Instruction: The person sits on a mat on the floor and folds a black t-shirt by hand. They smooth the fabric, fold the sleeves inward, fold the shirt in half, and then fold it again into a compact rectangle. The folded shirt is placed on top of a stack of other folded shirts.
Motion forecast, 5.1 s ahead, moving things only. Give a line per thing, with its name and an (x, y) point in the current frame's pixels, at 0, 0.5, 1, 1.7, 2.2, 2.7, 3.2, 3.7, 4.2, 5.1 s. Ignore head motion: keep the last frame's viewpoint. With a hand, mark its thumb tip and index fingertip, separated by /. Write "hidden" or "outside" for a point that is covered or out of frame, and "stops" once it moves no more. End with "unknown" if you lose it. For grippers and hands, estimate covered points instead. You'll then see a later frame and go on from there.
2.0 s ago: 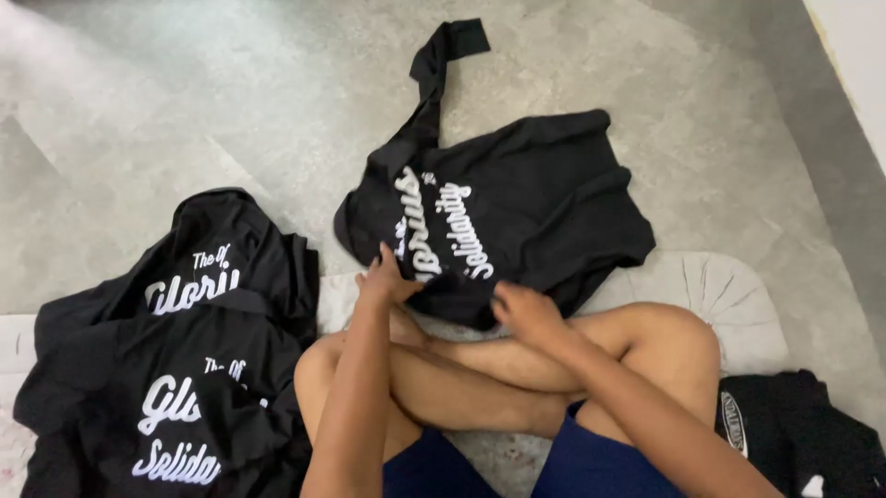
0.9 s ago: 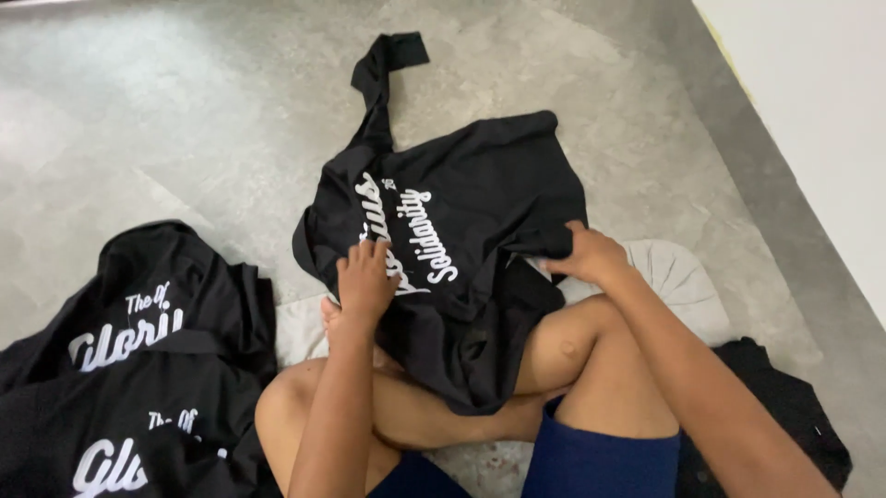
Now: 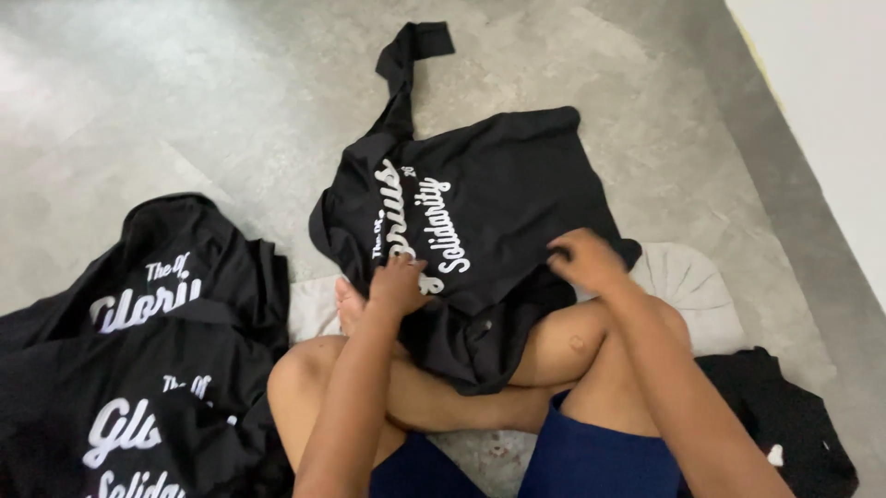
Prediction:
black long-sleeve shirt with white lettering: (464, 221) (468, 222) (468, 225) (467, 224) (465, 220) (462, 213) (467, 197) (465, 160) (463, 163) (472, 166)
left hand: (432, 300)/(425, 264) (356, 251)/(336, 266) (306, 259)/(306, 254) (422, 300)/(383, 257) (369, 207)/(368, 197) (372, 169)/(355, 152) (413, 175)/(398, 152) (411, 139)/(395, 117) (422, 164)/(405, 134) (413, 278)/(399, 259)
right hand: (553, 255)/(550, 246) (520, 279)/(522, 269) (537, 279)/(545, 257) (542, 274)/(562, 259) (522, 235)/(524, 207) (501, 186)/(507, 160) (519, 176)/(535, 149) (512, 138)/(526, 113) (581, 201)/(591, 177) (443, 382)/(455, 351)

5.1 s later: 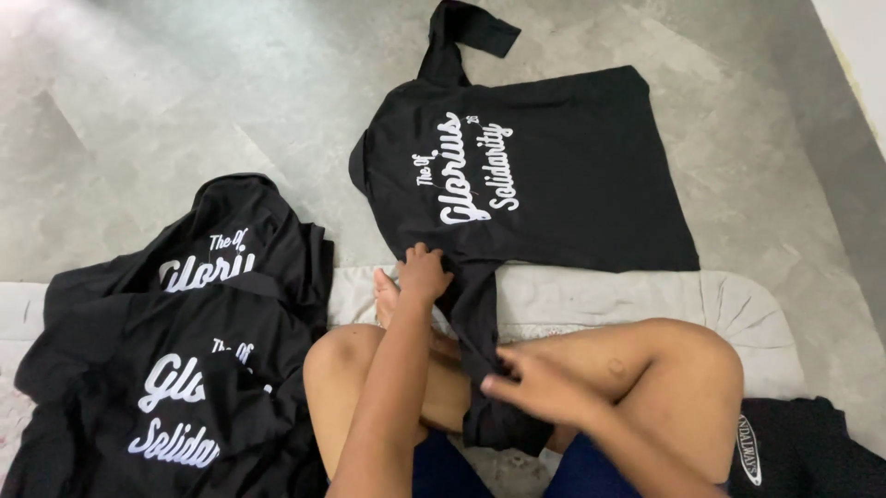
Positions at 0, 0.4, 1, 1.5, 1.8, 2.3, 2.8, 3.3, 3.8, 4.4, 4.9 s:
black long-sleeve shirt with white lettering: (523, 169) (523, 170) (519, 168) (524, 170) (523, 173) (524, 183) (530, 193) stops
left hand: (451, 276)/(439, 256) (436, 262)/(417, 253) (459, 259)/(434, 252) (474, 296)/(454, 262) (488, 301)/(465, 299) (480, 298)/(472, 289) (467, 287)/(440, 283) (451, 297)/(450, 273) (442, 290)/(441, 272) (443, 297)/(443, 275) (429, 294)/(426, 276)
right hand: (472, 381)/(485, 352) (651, 252)/(669, 241) (663, 256)/(671, 266) (669, 229)/(673, 221) (486, 384)/(500, 356) (511, 387)/(514, 345) (510, 400)/(491, 363) (496, 371)/(497, 343) (501, 377)/(486, 349) (449, 443)/(469, 404) (488, 478)/(474, 415)

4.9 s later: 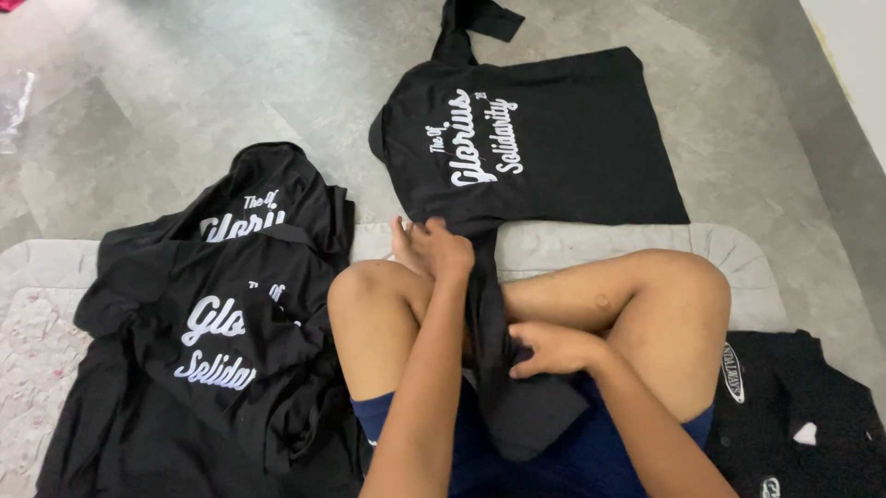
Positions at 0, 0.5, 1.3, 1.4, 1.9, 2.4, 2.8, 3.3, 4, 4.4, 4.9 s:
black long-sleeve shirt with white lettering: (529, 140) (521, 136) (517, 133) (515, 132) (508, 132) (515, 130) (523, 136) (524, 135) (532, 154) stops
left hand: (443, 238)/(441, 225) (485, 244)/(487, 242) (463, 234)/(464, 233) (461, 229)/(465, 231) (452, 173)/(442, 209) (454, 216)/(437, 204) (438, 231)/(434, 218) (437, 231)/(429, 224) (452, 219)/(441, 223) (455, 201)/(457, 185) (509, 221)/(457, 193)
right hand: (496, 376)/(484, 333) (532, 266)/(533, 234) (490, 251)/(470, 237) (479, 223)/(468, 217) (470, 177)/(482, 157) (553, 231)/(547, 213) (626, 230)/(619, 227) (632, 222)/(628, 227) (483, 249)/(476, 227) (495, 240)/(496, 218) (506, 229)/(509, 222)

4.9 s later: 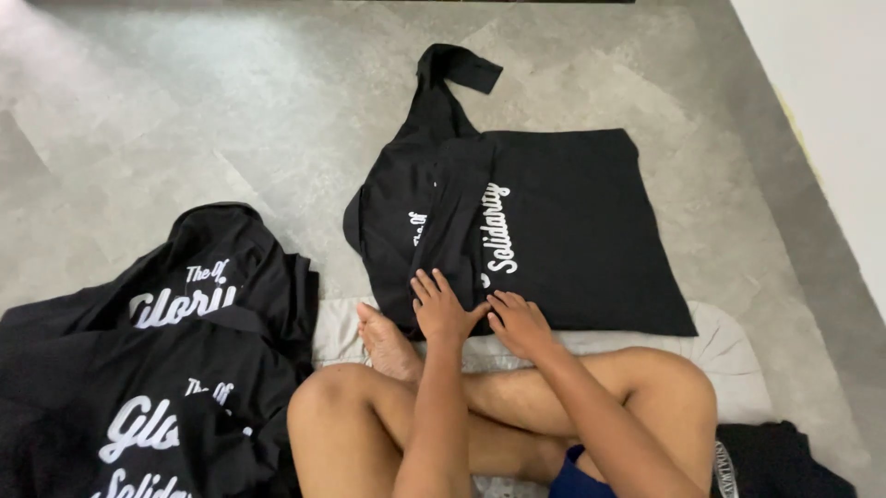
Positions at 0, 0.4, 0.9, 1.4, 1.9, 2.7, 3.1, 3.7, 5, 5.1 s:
black long-sleeve shirt with white lettering: (516, 232) (512, 225) (504, 221) (504, 218) (503, 212) (508, 221) (506, 223) stops
left hand: (491, 308)/(434, 272) (464, 296)/(443, 272) (469, 294)/(436, 266) (382, 323)/(369, 310) (471, 295)/(440, 268) (443, 306)/(419, 255) (446, 334)/(448, 323) (477, 338)/(493, 317) (433, 321)/(437, 315) (443, 318)/(443, 318)
right hand: (488, 312)/(490, 300) (467, 293)/(462, 266) (443, 199)/(447, 174) (457, 156)/(461, 138) (502, 153)/(504, 146) (620, 281)/(608, 273) (633, 282)/(633, 274) (624, 314)/(625, 295) (643, 295)/(637, 287) (666, 310)/(660, 298)

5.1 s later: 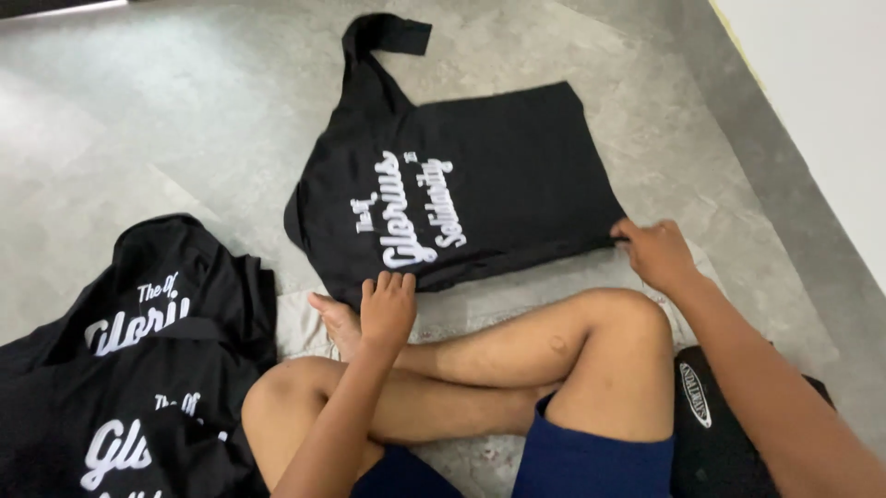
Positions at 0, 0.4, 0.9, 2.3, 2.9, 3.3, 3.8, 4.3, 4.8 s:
black long-sleeve shirt with white lettering: (454, 191) (454, 194) (456, 194) (457, 189) (461, 195) (475, 212) stops
left hand: (406, 292)/(407, 292) (394, 244)/(383, 245) (392, 227)/(372, 231) (380, 285)/(388, 263) (361, 287)/(373, 268) (380, 269)/(383, 252) (384, 245)/(379, 248) (407, 314)/(408, 271) (395, 318)/(395, 293)
right hand: (626, 246)/(619, 235) (618, 210)/(616, 206) (591, 170)/(604, 166) (551, 250)/(547, 254) (567, 245)/(566, 250) (564, 249)/(557, 244) (529, 247)/(526, 225) (549, 297)/(535, 256) (558, 275)/(553, 270)

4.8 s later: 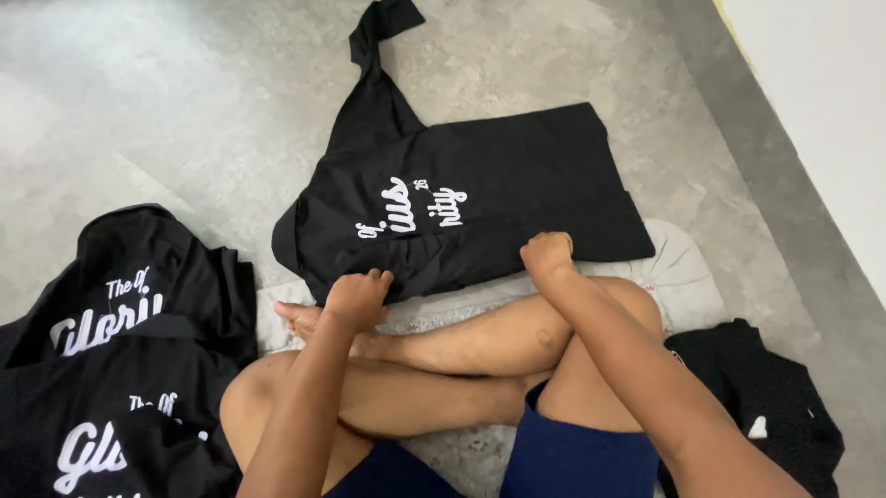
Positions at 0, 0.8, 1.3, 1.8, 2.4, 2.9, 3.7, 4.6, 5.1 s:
black long-sleeve shirt with white lettering: (462, 205) (469, 207) (467, 213) (468, 208) (466, 212) (466, 212) (466, 212) (466, 216) (472, 222)
left hand: (382, 310)/(381, 285) (342, 281)/(309, 285) (329, 291)/(284, 281) (412, 274)/(398, 249) (423, 260)/(403, 248) (417, 234)/(400, 208) stops
right hand: (548, 263)/(543, 258) (545, 259)/(537, 260) (546, 256)/(541, 251) (517, 265)/(505, 243) (484, 261)/(485, 238) (468, 253)/(489, 240) (355, 167)/(350, 143) (366, 128)/(363, 98) (383, 144)/(372, 126)

